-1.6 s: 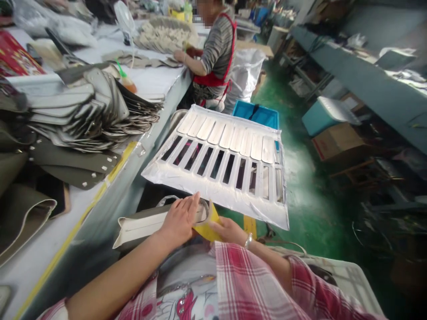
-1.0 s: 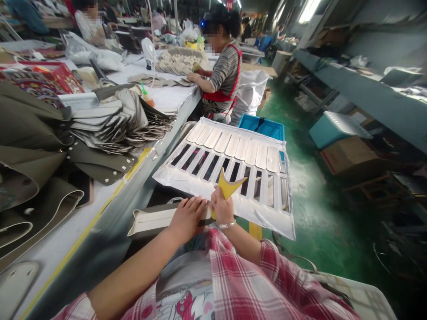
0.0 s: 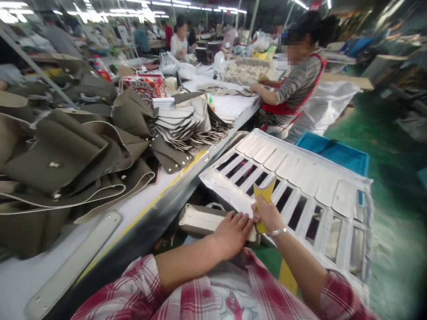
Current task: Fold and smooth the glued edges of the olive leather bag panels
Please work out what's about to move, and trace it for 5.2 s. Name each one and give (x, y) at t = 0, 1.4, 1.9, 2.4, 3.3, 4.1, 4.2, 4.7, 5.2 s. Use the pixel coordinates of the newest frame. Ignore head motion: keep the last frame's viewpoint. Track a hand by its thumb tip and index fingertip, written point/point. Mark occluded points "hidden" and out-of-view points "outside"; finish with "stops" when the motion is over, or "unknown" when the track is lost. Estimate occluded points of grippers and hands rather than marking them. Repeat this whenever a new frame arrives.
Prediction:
yellow plastic scraper: (263, 199) (190, 189) (186, 191) (190, 191) (202, 199) (231, 214) (233, 223) (237, 262) (242, 256)
olive leather bag with white base insert: (215, 225) (217, 226) (221, 223) (222, 221) (218, 214) (213, 223) (213, 224) (215, 229) (217, 227)
left hand: (251, 250)/(252, 221) (172, 206)/(185, 210) (177, 212)/(187, 218) (181, 212)/(187, 219) (184, 203)/(190, 204) (183, 199)/(193, 204) (186, 203)/(194, 205) (186, 212)/(194, 207) (188, 212)/(196, 208)
right hand: (255, 192)/(253, 199) (172, 202)/(181, 200) (174, 206)/(181, 202) (176, 204)/(184, 202) (183, 200)/(191, 203) (212, 202)/(223, 211) (221, 208)/(229, 219) (227, 247)/(234, 257) (233, 242)/(233, 251)

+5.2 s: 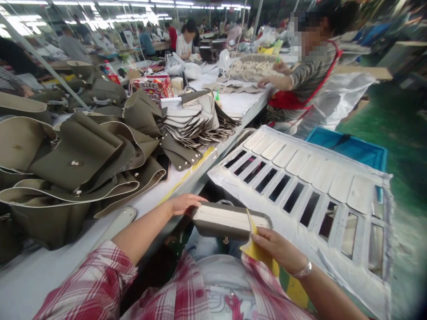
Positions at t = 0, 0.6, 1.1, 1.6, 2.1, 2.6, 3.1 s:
yellow plastic scraper: (259, 248) (221, 247) (194, 242) (197, 235) (203, 230) (196, 241) (197, 239)
olive leather bag with white base insert: (232, 221) (232, 223) (232, 222) (234, 217) stops
left hand: (202, 207)/(209, 203) (197, 203)/(205, 208) (183, 200)/(203, 202) (192, 198)/(206, 199) (201, 196)/(207, 199) (204, 203)/(205, 195) (212, 197)/(210, 204)
right hand: (250, 234)/(249, 243) (215, 240)/(213, 241) (196, 234)/(193, 238) (202, 223)/(197, 230) (209, 218)/(201, 229) (198, 227)/(194, 234) (197, 226)/(195, 235)

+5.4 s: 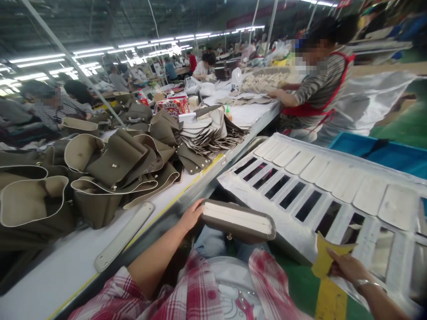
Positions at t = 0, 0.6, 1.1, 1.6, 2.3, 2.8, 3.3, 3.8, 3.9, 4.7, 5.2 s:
oblong olive base panel with studs: (125, 236) (125, 236) (141, 245) (230, 242) (229, 223) (237, 222) (238, 219) (237, 218) (237, 218) (230, 219) (230, 219)
left hand: (204, 206)/(206, 200) (165, 214)/(161, 205) (162, 237)/(169, 231) (211, 235)/(212, 235) (212, 204)/(204, 210) (206, 201)/(201, 206) (205, 199)/(200, 205) (204, 199)/(199, 204) (205, 201)/(199, 205) (269, 236)/(268, 211) (273, 231)/(272, 214)

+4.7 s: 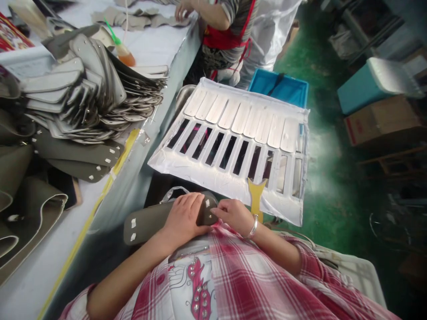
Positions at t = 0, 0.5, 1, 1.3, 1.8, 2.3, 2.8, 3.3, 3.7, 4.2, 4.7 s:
oblong olive base panel with studs: (171, 220) (171, 218) (171, 220) (170, 218) (161, 222) (158, 221) (156, 224) (162, 220) (158, 227) (165, 221) (162, 220)
left hand: (211, 227)/(205, 197) (214, 220)/(209, 199) (213, 223)/(211, 201) (213, 221)/(211, 200) (105, 235)/(104, 239) (116, 230)/(114, 237) (118, 231)/(109, 237) (118, 229)/(110, 233) (144, 250)/(141, 210) (155, 241)/(154, 212) (158, 234)/(155, 208)
right hand: (213, 210)/(220, 217) (214, 209)/(222, 216) (213, 210)/(223, 217) (213, 210)/(223, 212) (185, 218)/(187, 192) (131, 241)/(127, 212) (130, 242)/(127, 212) (124, 242)/(122, 212) (175, 240)/(167, 202) (176, 234)/(171, 205) (160, 217)/(168, 205)

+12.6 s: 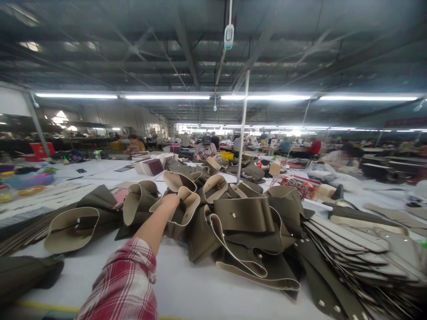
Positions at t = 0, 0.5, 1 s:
open olive leather bag shell: (183, 212) (184, 214) (241, 250)
left hand: (181, 197)/(179, 195) (176, 195)/(171, 199) (238, 196)/(222, 199)

